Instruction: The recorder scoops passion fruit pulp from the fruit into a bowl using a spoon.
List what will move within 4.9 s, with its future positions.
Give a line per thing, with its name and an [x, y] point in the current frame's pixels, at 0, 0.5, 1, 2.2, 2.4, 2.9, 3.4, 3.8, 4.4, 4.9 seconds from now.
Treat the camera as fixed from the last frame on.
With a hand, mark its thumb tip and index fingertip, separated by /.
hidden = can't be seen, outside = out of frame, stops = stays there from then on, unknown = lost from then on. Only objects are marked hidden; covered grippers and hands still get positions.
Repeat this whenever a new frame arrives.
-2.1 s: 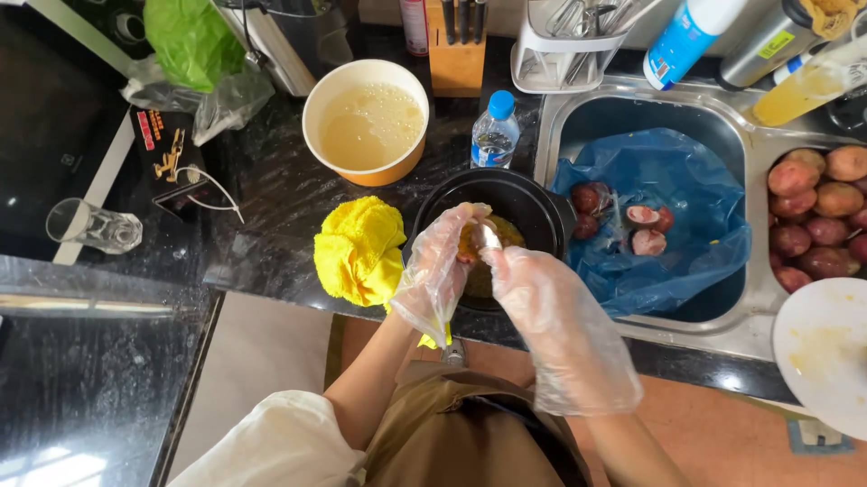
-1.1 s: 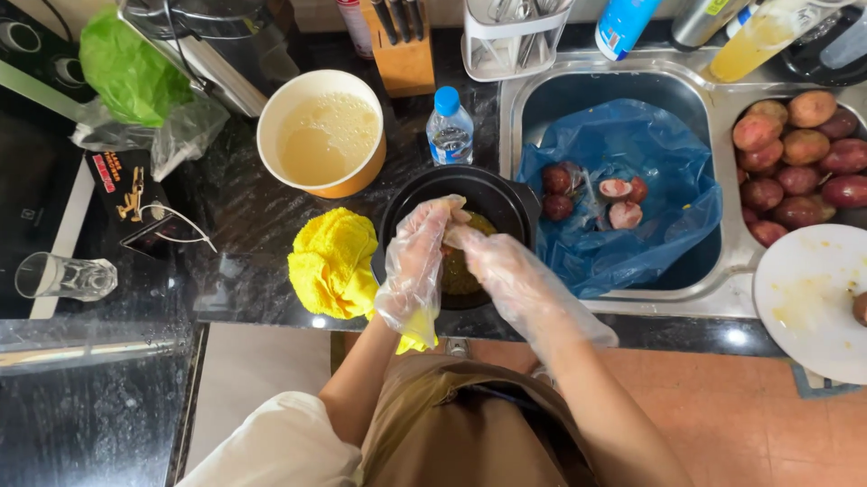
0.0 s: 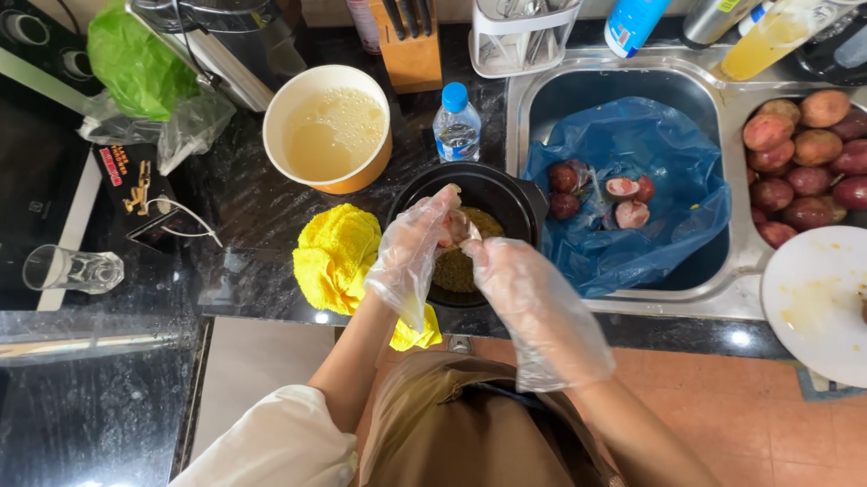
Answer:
metal spoon: [471, 231] [481, 227] [475, 233] outside outside [715, 157] [459, 235] [455, 226] [459, 222] [462, 227]
passion fruit half: [454, 229] [441, 245] [443, 246] hidden hidden hidden hidden hidden hidden hidden
passion fruit half: [863, 306] hidden hidden outside outside outside [440, 250] [448, 222] [454, 223] [468, 214]
left hand: [447, 197]/[457, 205] [437, 207]/[454, 211] [446, 208]/[460, 216] outside [859, 320]/outside [750, 215]/[686, 145] [405, 217]/[432, 202] [448, 197]/[460, 192] [441, 199]/[458, 192] [448, 195]/[459, 189]
right hand: [471, 246]/[485, 266] [480, 236]/[489, 256] [485, 249]/[503, 263] outside outside [736, 176]/[713, 202] [481, 234]/[497, 268] [465, 230]/[468, 261] [477, 220]/[466, 225] [472, 225]/[464, 243]

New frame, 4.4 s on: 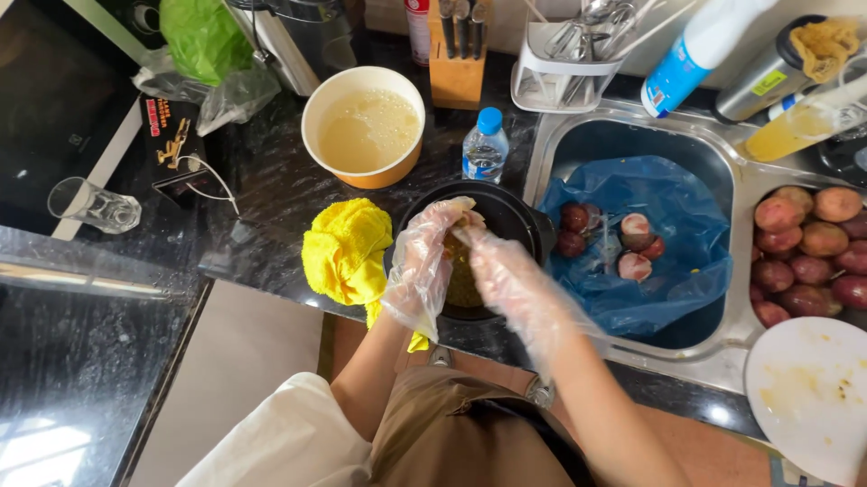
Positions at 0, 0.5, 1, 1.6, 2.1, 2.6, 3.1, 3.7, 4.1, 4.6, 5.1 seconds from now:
metal spoon: [462, 234] [463, 239] [463, 250] [465, 266] [465, 252] [472, 234] [476, 260] [543, 242] [813, 361] [784, 332] [800, 340]
passion fruit half: [457, 230] [462, 227] [467, 230] [456, 235] [449, 220] [448, 214] [440, 211] [480, 202] hidden hidden hidden
dark brownish passion fruit: hidden hidden hidden hidden hidden hidden hidden hidden hidden [769, 207] [671, 248]
left hand: [450, 208]/[467, 206] [458, 207]/[469, 203] [466, 204]/[479, 206] [449, 213]/[463, 209] [440, 196]/[453, 192] [435, 186]/[447, 184] [425, 186]/[436, 177] [503, 205]/[493, 195] [665, 212]/[651, 199] [769, 211]/[773, 196] [724, 113]/[746, 123]
right hand: [480, 236]/[468, 238] [474, 239]/[463, 254] [475, 246]/[467, 251] [477, 258]/[481, 281] [476, 260]/[489, 290] [471, 240]/[479, 276] [479, 261]/[492, 292] [552, 254]/[546, 287] [812, 374]/[785, 384] [805, 345]/[792, 351] [811, 347]/[815, 349]

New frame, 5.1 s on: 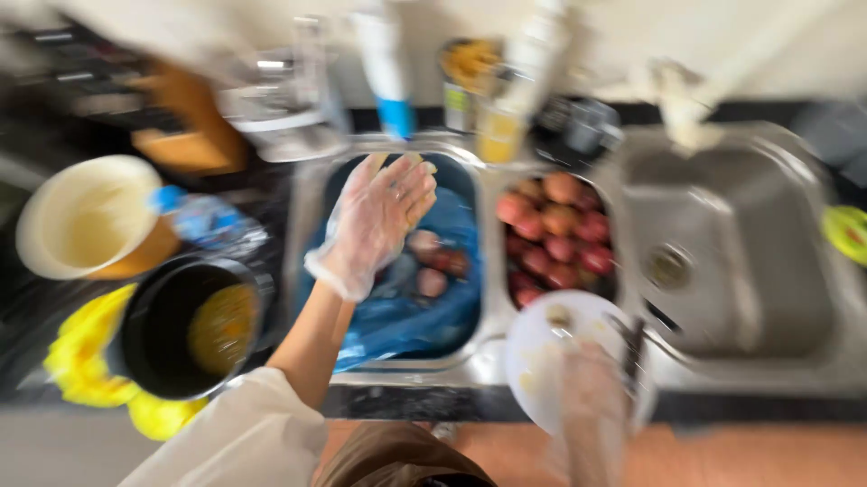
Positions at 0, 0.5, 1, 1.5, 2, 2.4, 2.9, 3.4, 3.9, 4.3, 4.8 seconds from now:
metal spoon: [561, 326] [581, 340] stops
wooden-handled knife: [634, 365] [634, 365] [634, 365] [629, 364] [620, 355] [560, 348] [629, 365] [607, 391] [620, 382] [631, 408] [608, 403]
reddish passion fruit: [515, 207] [515, 207] [515, 207] [515, 207] [516, 206] [524, 350] [562, 372] [556, 363] [569, 362] stops
left hand: [373, 158]/[415, 158] [52, 315]/[111, 273] [204, 253]/[228, 245] [508, 206]/[507, 203] [529, 226]/[513, 196] [538, 372]/[520, 332] [560, 379]/[563, 357] [539, 359]/[542, 351] [583, 385]/[568, 341] [582, 369]/[580, 354] [567, 365]/[563, 347]
right hand: [555, 334]/[565, 334] [165, 369]/[113, 343] [451, 325]/[463, 302] [597, 398]/[634, 382] [608, 379]/[615, 362] [562, 359]/[567, 363] [621, 392]/[621, 393] [624, 447]/[603, 428] [627, 413]/[627, 425] [660, 444]/[643, 445] [633, 449]/[631, 451]

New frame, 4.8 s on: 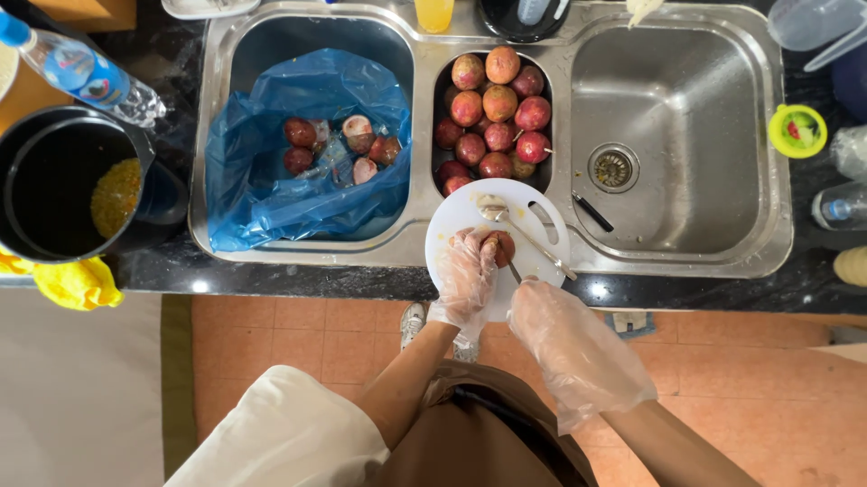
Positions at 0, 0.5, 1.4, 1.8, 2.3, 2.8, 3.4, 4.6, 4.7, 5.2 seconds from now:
wooden-handled knife: [515, 273] [511, 252] [500, 288] [501, 270] [497, 276] [510, 277] [541, 276] [474, 208] [478, 200] [508, 277]
reddish passion fruit: [497, 249] [497, 247] [492, 260] [499, 251] [497, 256] [482, 267] [485, 248] [483, 220] stops
red passion fruit: [466, 108] [466, 108] [466, 108] [466, 108] [466, 108] [466, 108] [466, 108] [421, 241] [448, 255] [473, 255]
left hand: [489, 246]/[488, 230] [490, 245]/[487, 230] [490, 260]/[477, 249] [487, 238]/[478, 245] [484, 239]/[474, 242] [485, 288]/[478, 252] [492, 273]/[478, 230] [430, 262]/[427, 221] [448, 273]/[455, 235] [473, 259]/[468, 231]
right hand: [532, 315]/[531, 318] [521, 277]/[531, 290] [507, 320]/[512, 328] [500, 319]/[500, 311] [494, 307]/[497, 303] [509, 289]/[501, 307] [531, 297]/[533, 315] [470, 243]/[489, 233] [471, 242]/[498, 223] [541, 310]/[540, 288]

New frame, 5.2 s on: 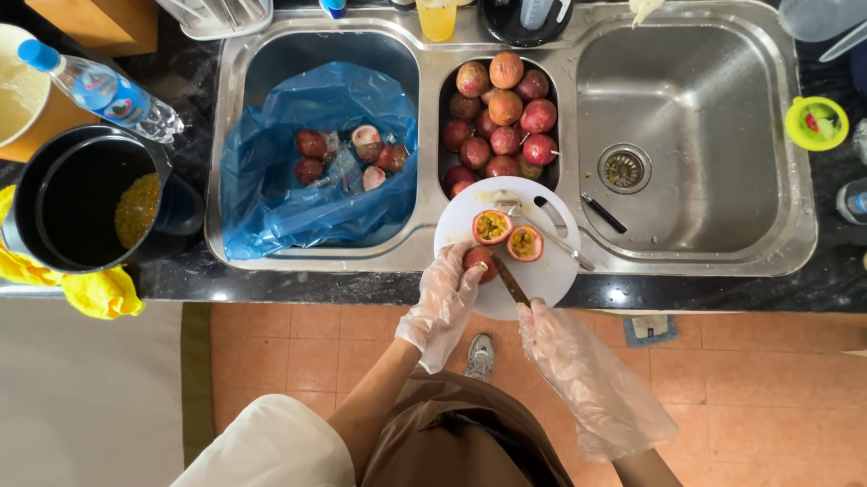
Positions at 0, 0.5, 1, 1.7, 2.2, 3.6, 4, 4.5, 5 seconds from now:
metal spoon: [545, 233] [545, 233] [545, 233] [545, 233] [545, 233] [533, 206] [539, 207] [503, 208] [447, 242]
wooden-handled knife: [513, 285] [498, 282] [483, 278] [478, 278] [496, 308] [533, 291] stops
red passion fruit: [478, 264] [475, 271] [468, 267] [475, 262] [479, 260] [473, 267] [474, 267] [441, 249] [403, 252]
left hand: [478, 268]/[473, 240] [470, 262]/[467, 253] [463, 257]/[465, 259] [467, 255]/[463, 256] [467, 250]/[461, 247] [479, 290]/[476, 249] [481, 290]/[475, 255] [454, 261]/[453, 235] [397, 250]/[413, 236]
right hand: [549, 318]/[547, 296] [502, 300]/[510, 322] [491, 301]/[506, 333] [534, 327]/[543, 322] [579, 350]/[569, 326] [549, 222]/[539, 209] [551, 220]/[542, 208] [510, 235]/[515, 227] [453, 269]/[465, 242]

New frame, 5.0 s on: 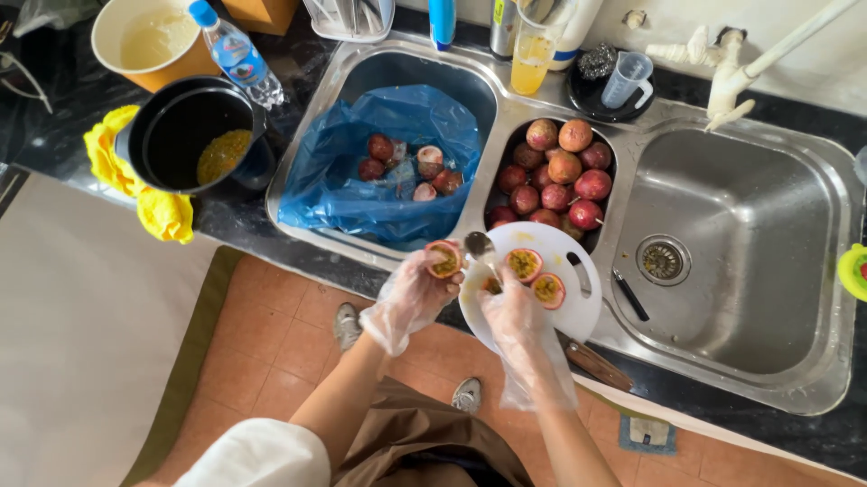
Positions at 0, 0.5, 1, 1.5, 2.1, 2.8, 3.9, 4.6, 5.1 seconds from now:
metal spoon: [486, 260] [243, 125] [128, 105] [152, 99] [162, 110] [142, 92] [128, 103] [143, 117] [140, 114]
red passion fruit: [442, 258] [209, 124] [137, 116] [178, 116] [184, 123] [186, 119] [182, 125] [172, 118] [175, 122]
left hand: [437, 254]/[454, 247] [181, 95]/[207, 100] [129, 85]/[149, 84] [171, 89]/[190, 82] [178, 91]/[197, 91] [179, 77]/[203, 82] [184, 95]/[206, 107] [158, 94]/[186, 98] [167, 94]/[189, 100]
right hand: [481, 289]/[499, 269] [272, 168]/[272, 141] [160, 142]/[162, 108] [167, 130]/[180, 128] [198, 141]/[200, 108] [172, 130]/[177, 99] [144, 110]/[163, 118] [161, 119]/[194, 137] [149, 112]/[171, 141]

